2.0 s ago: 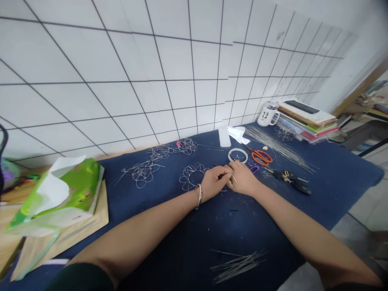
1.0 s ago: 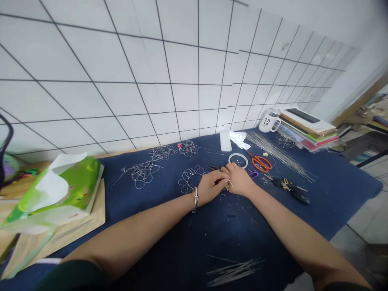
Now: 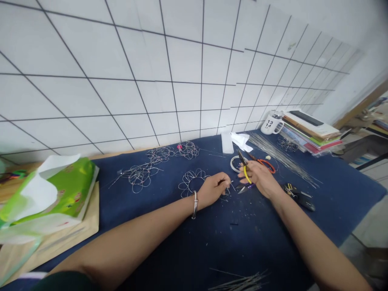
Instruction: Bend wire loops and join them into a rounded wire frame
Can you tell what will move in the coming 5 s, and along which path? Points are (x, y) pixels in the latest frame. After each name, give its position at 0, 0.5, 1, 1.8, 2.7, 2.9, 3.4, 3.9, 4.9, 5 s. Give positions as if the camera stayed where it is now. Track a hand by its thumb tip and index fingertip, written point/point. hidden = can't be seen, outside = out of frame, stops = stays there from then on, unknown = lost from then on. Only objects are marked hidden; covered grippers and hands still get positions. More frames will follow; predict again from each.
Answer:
yellow-handled pliers: (244, 167) (247, 183) (241, 185) (241, 184) (241, 185) (241, 185) (241, 186) (239, 186) (241, 196) (241, 196)
small bent wire loop: (232, 186) (230, 182) (222, 174) (223, 179) (223, 181) (223, 181) (223, 182) (221, 181) (225, 184) (225, 184)
left hand: (228, 184)/(230, 187) (227, 178)/(227, 181) (221, 169)/(221, 172) (224, 173)/(222, 177) (224, 172)/(223, 173) (224, 173)/(224, 174) (224, 173)/(223, 174) (222, 172)/(222, 173) (224, 180)/(231, 176) (224, 180)/(232, 176)
right hand: (250, 165)/(243, 165) (243, 190)/(243, 176) (242, 193)/(241, 180) (244, 191)/(242, 181) (244, 190)/(243, 181) (244, 190)/(242, 181) (244, 190)/(242, 181) (243, 191)/(240, 182) (241, 199)/(239, 191) (242, 200)/(238, 191)

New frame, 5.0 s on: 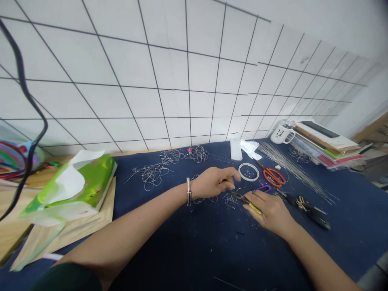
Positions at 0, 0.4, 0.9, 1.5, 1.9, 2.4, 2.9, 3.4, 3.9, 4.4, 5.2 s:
yellow-handled pliers: (249, 204) (250, 199) (249, 199) (249, 197) (243, 199) (242, 200) (242, 200) (241, 200) (243, 205) (244, 207) (245, 208)
small bent wire loop: (233, 189) (233, 185) (230, 186) (229, 188) (227, 193) (226, 194) (227, 193) (228, 193) (229, 192) (231, 194) (231, 196)
left hand: (233, 185)/(240, 182) (232, 181)/(231, 183) (230, 180)/(229, 183) (229, 183)/(227, 184) (231, 186)/(228, 188) (231, 188)/(228, 190) (231, 188)/(228, 191) (232, 186)/(229, 188) (234, 186)/(231, 189) (234, 188)/(233, 191) (234, 191)/(233, 193)
right hand: (249, 207)/(246, 198) (251, 202)/(249, 192) (250, 203)/(247, 193) (249, 202)/(249, 190) (247, 205)/(244, 195) (248, 204)/(243, 195) (248, 204)/(243, 195) (248, 205)/(244, 196) (247, 208)/(244, 198) (246, 211)/(243, 202) (244, 211)/(242, 208)

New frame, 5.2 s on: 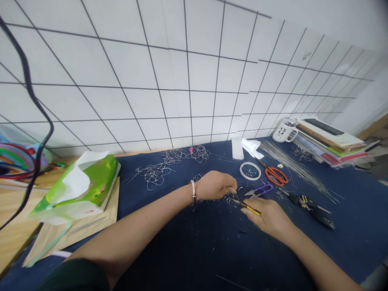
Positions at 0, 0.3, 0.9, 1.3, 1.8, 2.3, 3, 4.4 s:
yellow-handled pliers: (247, 207) (249, 199) (252, 194) (255, 191) (254, 192) (254, 192) (254, 194) (256, 190)
small bent wire loop: (233, 195) (230, 182) (234, 183) (235, 178) (234, 178) (235, 179) (236, 184) (234, 183)
left hand: (235, 190)/(235, 192) (231, 179)/(230, 182) (234, 180)/(235, 182) (234, 180)/(234, 179) (235, 179)/(232, 179) (235, 179)/(233, 180) (232, 184)/(231, 185) (236, 205)/(231, 206)
right hand: (245, 210)/(243, 207) (249, 205)/(246, 195) (250, 201)/(248, 196) (253, 196)/(252, 193) (253, 197)/(250, 195) (252, 196)/(251, 197) (253, 198)/(252, 195) (257, 193)/(257, 186)

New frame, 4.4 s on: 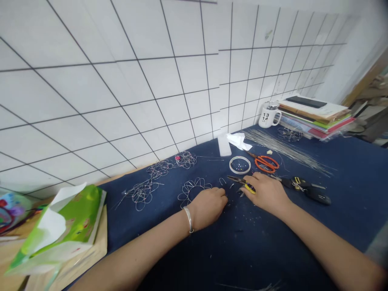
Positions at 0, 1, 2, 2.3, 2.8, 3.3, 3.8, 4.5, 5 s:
yellow-handled pliers: (245, 184) (242, 194) (242, 193) (242, 189) (238, 192) (234, 192) (235, 192) (237, 189) (237, 190)
small bent wire loop: hidden (219, 195) (221, 197) (219, 188) (218, 187) (217, 193) (219, 193) (219, 187) (219, 187)
left hand: (225, 205)/(222, 207) (216, 194)/(219, 194) (217, 198)/(222, 197) (217, 188)/(218, 189) (215, 187)/(216, 188) (217, 188)/(219, 187) (217, 189)/(219, 186) (214, 182)/(214, 180) (215, 183)/(215, 181)
right hand: (245, 188)/(246, 179) (244, 200)/(241, 190) (245, 200)/(241, 190) (244, 193)/(241, 182) (244, 195)/(237, 185) (243, 196)/(235, 189) (246, 194)/(234, 189) (248, 190)/(237, 185) (248, 190)/(236, 186)

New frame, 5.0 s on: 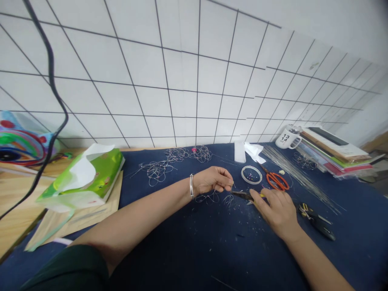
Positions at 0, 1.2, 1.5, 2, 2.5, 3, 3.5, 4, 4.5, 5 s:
right hand: (261, 200)/(251, 193) (253, 204)/(250, 195) (254, 204)/(251, 195) (253, 206)/(249, 196) (252, 206)/(248, 198) (252, 205)/(250, 196) (256, 202)/(255, 191) (255, 203)/(250, 193) (259, 203)/(247, 196) (259, 202)/(247, 196)

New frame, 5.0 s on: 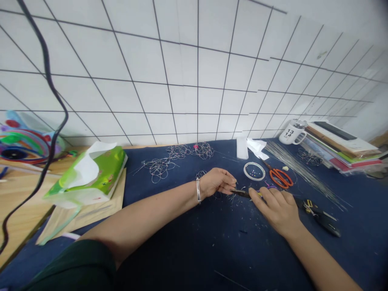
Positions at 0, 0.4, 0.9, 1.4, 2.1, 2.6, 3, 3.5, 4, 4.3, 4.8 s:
yellow-handled pliers: (249, 195) (248, 195) (248, 196) (248, 196) (247, 195) (247, 198) (249, 199) (249, 201) (249, 202) (253, 195) (270, 186)
small bent wire loop: (235, 191) (235, 191) (235, 193) (234, 192) (235, 191) (235, 189) (236, 188) (237, 190) (237, 192) (236, 183) (247, 177)
left hand: (238, 182)/(235, 182) (238, 183)/(236, 182) (238, 184)/(236, 183) (237, 185)/(236, 184) (238, 186)/(235, 184) (238, 183)/(236, 182) (238, 182)/(238, 183) (238, 186)/(238, 188) (238, 188)/(239, 190) (235, 178)/(235, 179) (244, 176)/(243, 176)
right hand: (262, 199)/(250, 193) (262, 199)/(251, 193) (260, 199)/(250, 193) (259, 199)/(249, 193) (259, 200)/(248, 193) (255, 201)/(249, 193) (254, 201)/(250, 194) (252, 203)/(249, 197) (252, 204)/(249, 198) (256, 198)/(255, 191) (273, 190)/(271, 182)

